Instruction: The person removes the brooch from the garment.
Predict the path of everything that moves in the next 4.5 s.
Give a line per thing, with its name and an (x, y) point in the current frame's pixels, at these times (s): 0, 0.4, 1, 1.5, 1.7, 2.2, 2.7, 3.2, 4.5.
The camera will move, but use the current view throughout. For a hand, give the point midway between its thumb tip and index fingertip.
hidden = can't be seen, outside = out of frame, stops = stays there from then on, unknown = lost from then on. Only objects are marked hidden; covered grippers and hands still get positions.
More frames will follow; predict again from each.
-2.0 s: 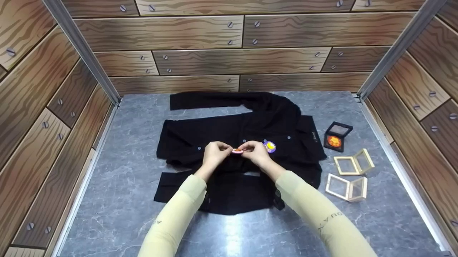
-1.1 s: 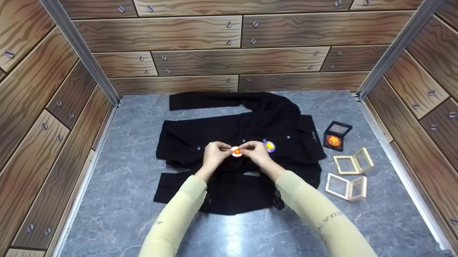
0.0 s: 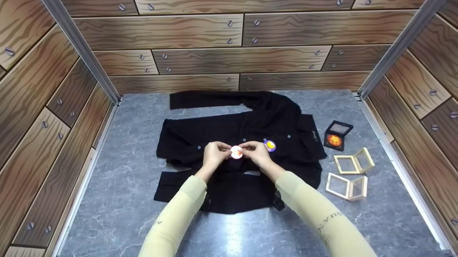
round white brooch with orange flower: (236, 152) (237, 151) (239, 151) (240, 152) (241, 152) (245, 152) (250, 153) (258, 153) (276, 155)
left hand: (238, 153) (238, 151) (240, 152) (241, 153) (242, 153) (245, 154) (248, 155) (251, 158) (260, 160)
right hand: (246, 152) (246, 151) (249, 152) (250, 152) (251, 152) (255, 153) (260, 154) (268, 154) (286, 157)

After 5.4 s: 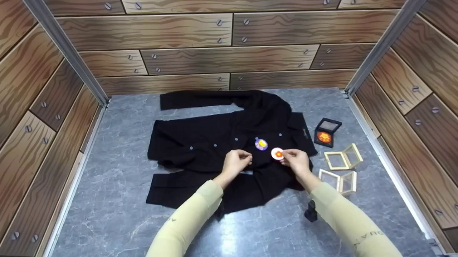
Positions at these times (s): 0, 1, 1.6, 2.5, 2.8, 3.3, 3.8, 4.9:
round white brooch with orange flower: (278, 153) (286, 156) (292, 157) (300, 157) (302, 158) (307, 157) (313, 156) (323, 155)
left hand: (257, 160) (268, 163) (274, 164) (280, 165) (282, 166) (283, 168) (286, 169) (288, 170)
right hand: (286, 156) (294, 158) (300, 159) (308, 160) (310, 160) (313, 160) (320, 159) (331, 158)

